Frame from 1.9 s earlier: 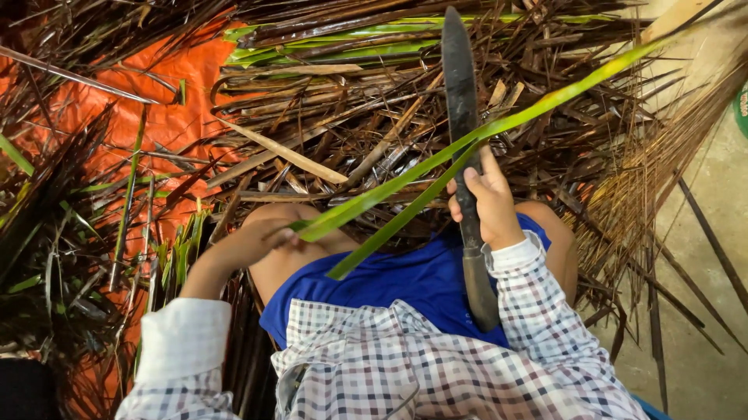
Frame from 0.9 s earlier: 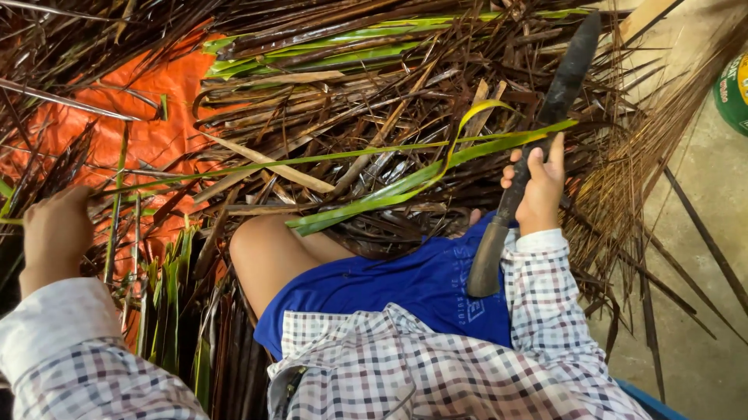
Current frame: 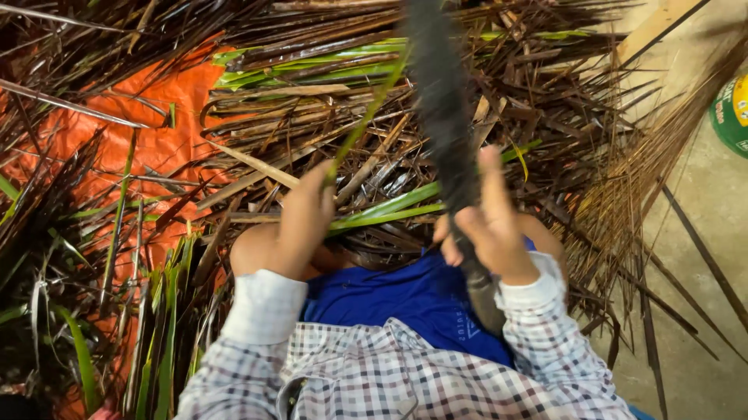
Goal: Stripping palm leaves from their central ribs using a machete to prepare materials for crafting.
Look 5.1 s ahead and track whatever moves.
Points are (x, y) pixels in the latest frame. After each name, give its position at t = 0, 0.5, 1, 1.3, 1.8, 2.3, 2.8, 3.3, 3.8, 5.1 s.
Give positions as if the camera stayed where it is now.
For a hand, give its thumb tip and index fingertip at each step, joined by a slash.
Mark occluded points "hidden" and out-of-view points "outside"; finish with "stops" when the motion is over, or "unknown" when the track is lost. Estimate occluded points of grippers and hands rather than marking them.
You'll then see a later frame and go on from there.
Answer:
black machete: (453, 157) (388, 199) (393, 196) (398, 190) (453, 156) (421, 176) (436, 165) (457, 151) (459, 151) (476, 149)
green palm leaflet with thin central rib: (380, 99) (525, 142) (510, 139) (517, 151) (504, 140) (506, 146) (477, 149) (438, 168) (429, 172) (373, 184)
left hand: (329, 189)/(333, 165) (375, 202)/(386, 188) (375, 207)/(386, 205) (367, 206)/(376, 193) (339, 209)/(348, 186) (397, 197)/(403, 188) (358, 216)/(364, 211) (302, 221)/(313, 216) (281, 227)/(299, 221) (198, 236)/(212, 229)
right hand: (460, 206)/(493, 143) (408, 227)/(408, 173) (414, 221)/(412, 172) (417, 219)/(417, 169) (459, 189)/(465, 146) (437, 211)/(436, 163) (448, 204)/(453, 156) (464, 192)/(473, 150) (466, 192)/(478, 150) (479, 187)/(496, 144)

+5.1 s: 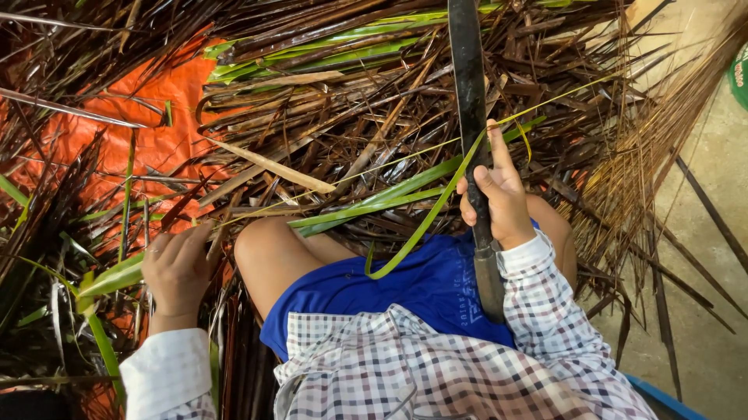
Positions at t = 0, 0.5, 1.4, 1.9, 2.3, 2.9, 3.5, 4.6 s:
black machete: (473, 128) (470, 125) (536, 112) (485, 113) (384, 185) (385, 182) (439, 130) (381, 188)
green palm leaflet with thin central rib: (368, 171) (333, 181) (148, 202) (336, 102) (470, 101) (475, 128) (445, 149) (463, 147)
left hand: (197, 232)/(211, 225) (153, 240)/(163, 233) (72, 273)/(80, 266) (278, 194)/(288, 187) (354, 188)/(368, 193) (363, 195)/(372, 205) (334, 204)/(343, 196) (380, 187)/(387, 184)
right hand: (477, 168)/(494, 123) (477, 169)/(491, 121) (528, 146)/(554, 107) (481, 168)/(530, 115) (405, 212)/(404, 156) (408, 213)/(401, 161) (452, 182)/(458, 129) (408, 223)/(401, 166)

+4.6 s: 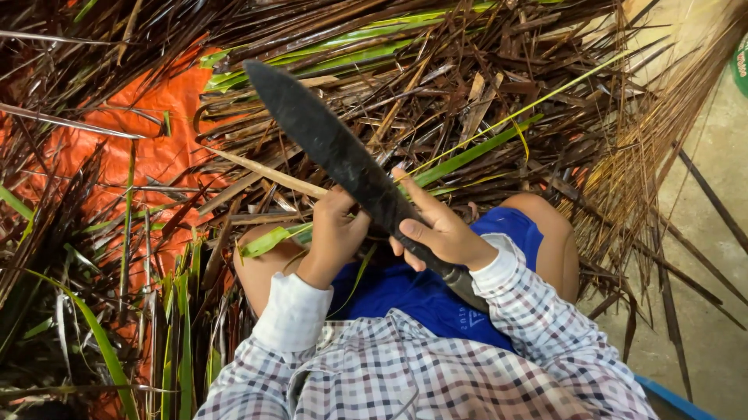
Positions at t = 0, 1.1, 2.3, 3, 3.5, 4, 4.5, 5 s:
black machete: (374, 192) (431, 137) (438, 131) (463, 124) (463, 124) (492, 115) (375, 180) (397, 165)
green palm leaflet with thin central rib: (456, 148) (402, 175) (350, 209) (309, 219) (277, 224) (240, 218) (430, 115) (442, 159)
left hand: (374, 191)/(380, 188) (336, 214)/(340, 207) (259, 254)/(267, 252) (207, 277)/(210, 268) (174, 282)/(176, 274) (143, 290)/(147, 286) (348, 186)/(352, 187) (371, 200)/(374, 197)
right hand: (403, 227)/(394, 170) (449, 189)/(449, 136) (452, 184)/(455, 132) (471, 177)/(476, 123) (472, 175)/(481, 125) (490, 161)/(511, 111) (405, 223)/(413, 158) (424, 214)/(422, 155)

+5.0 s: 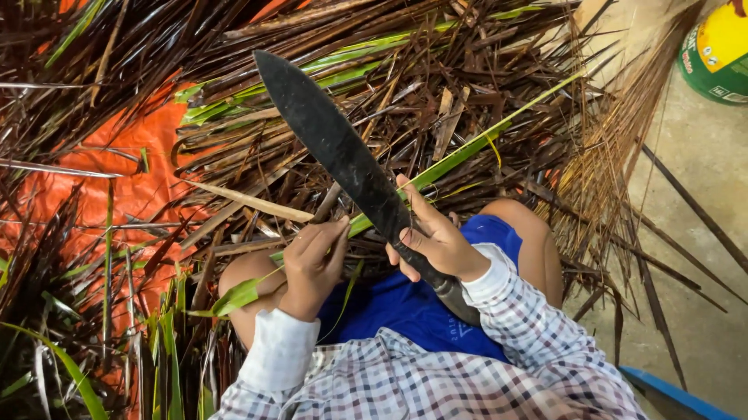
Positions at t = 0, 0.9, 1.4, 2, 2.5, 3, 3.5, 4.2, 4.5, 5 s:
black machete: (372, 190) (398, 167) (396, 168) (403, 166) (432, 148) (434, 146) (428, 151) (406, 162) (431, 149) (419, 156)
green palm leaflet with thin central rib: (415, 181) (389, 199) (376, 206) (355, 224) (338, 232) (333, 233) (301, 252) (292, 261) (272, 263) (185, 210)
left hand: (350, 226)/(352, 223) (321, 251)/(324, 249) (301, 269)/(300, 260) (261, 297)/(263, 288) (222, 308)/(226, 298) (210, 312)/(212, 304) (182, 329)/(183, 323) (168, 342)/(174, 335) (148, 359)/(153, 355) (200, 280)/(203, 276)
right hand: (403, 235)/(395, 178) (426, 223)/(420, 169) (429, 228)/(423, 173) (432, 222)/(427, 167) (448, 208)/(448, 150) (450, 209)/(450, 150) (444, 211)/(444, 152) (430, 216)/(439, 158) (443, 207)/(454, 148) (434, 209)/(428, 161)

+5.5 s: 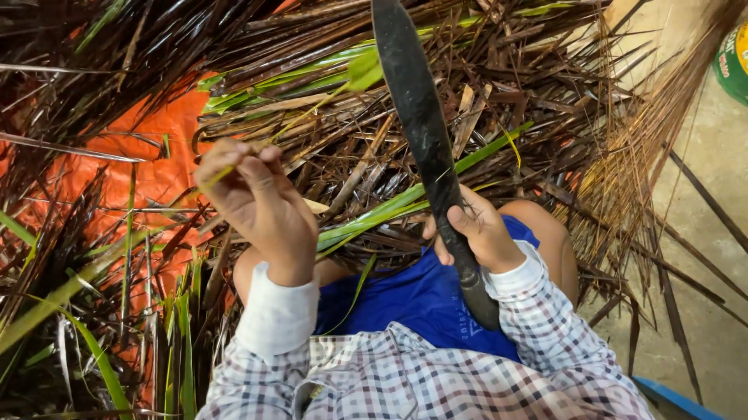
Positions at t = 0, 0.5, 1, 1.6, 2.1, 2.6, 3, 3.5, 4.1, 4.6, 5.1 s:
black machete: (430, 149) (428, 159) (422, 165) (393, 182) (377, 195) (439, 163) (386, 200) (371, 216) (448, 163) (376, 207) (423, 173)
green palm leaflet with thin central rib: (222, 173) (300, 199) (360, 207) (357, 227) (339, 236) (294, 259) (302, 245) (304, 255) (303, 257) (311, 256) (311, 254)
left hand: (245, 158)/(237, 161) (312, 195)/(313, 193) (396, 267)/(404, 247) (391, 201)/(408, 209) (381, 201)/(398, 200) (340, 230)/(349, 227) (331, 221)/(340, 223) (337, 210)/(348, 206) (352, 219)/(362, 225) (359, 213)/(376, 214) (348, 230)/(361, 240)
right hand: (449, 207)/(430, 181) (449, 213)/(453, 152) (443, 209)/(438, 160) (420, 220)/(416, 170) (405, 230)/(392, 188) (449, 180)/(437, 179) (402, 216)/(395, 207) (389, 232)/(374, 225) (454, 178)/(446, 177) (394, 230)/(384, 188) (433, 197)/(421, 168)

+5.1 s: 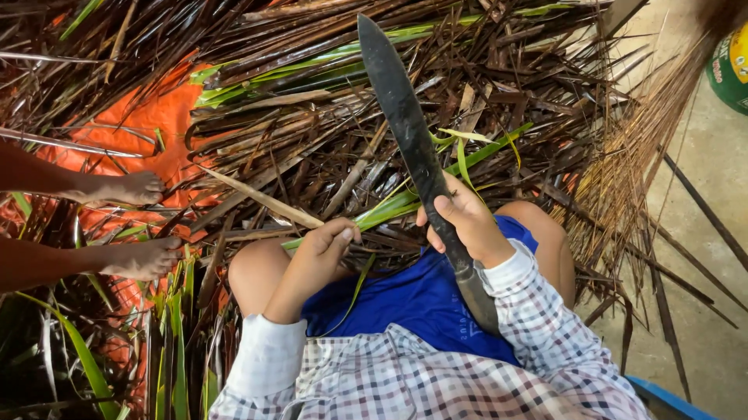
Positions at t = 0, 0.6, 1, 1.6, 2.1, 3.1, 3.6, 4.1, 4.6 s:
black machete: (425, 173) (391, 190) (380, 204) (434, 168) (375, 214) (404, 194) (373, 214) (380, 212) (420, 232)
green palm leaflet with thin central rib: (310, 254) (316, 248) (317, 250) (306, 251) (307, 254) (299, 258) (291, 262) stops
left hand: (348, 230)/(361, 240) (378, 223)/(385, 209) (370, 205)/(385, 200) (337, 206)/(352, 210) (338, 205)/(357, 203) (333, 222)/(340, 217) (316, 222)/(325, 220) stops
right hand: (436, 198)/(423, 167) (411, 220)/(408, 173) (402, 230)/(384, 208) (439, 195)/(437, 192) (390, 232)/(377, 225) (414, 210)/(402, 203) (385, 230)/(381, 225) (392, 231)/(380, 221) (406, 212)/(402, 207)

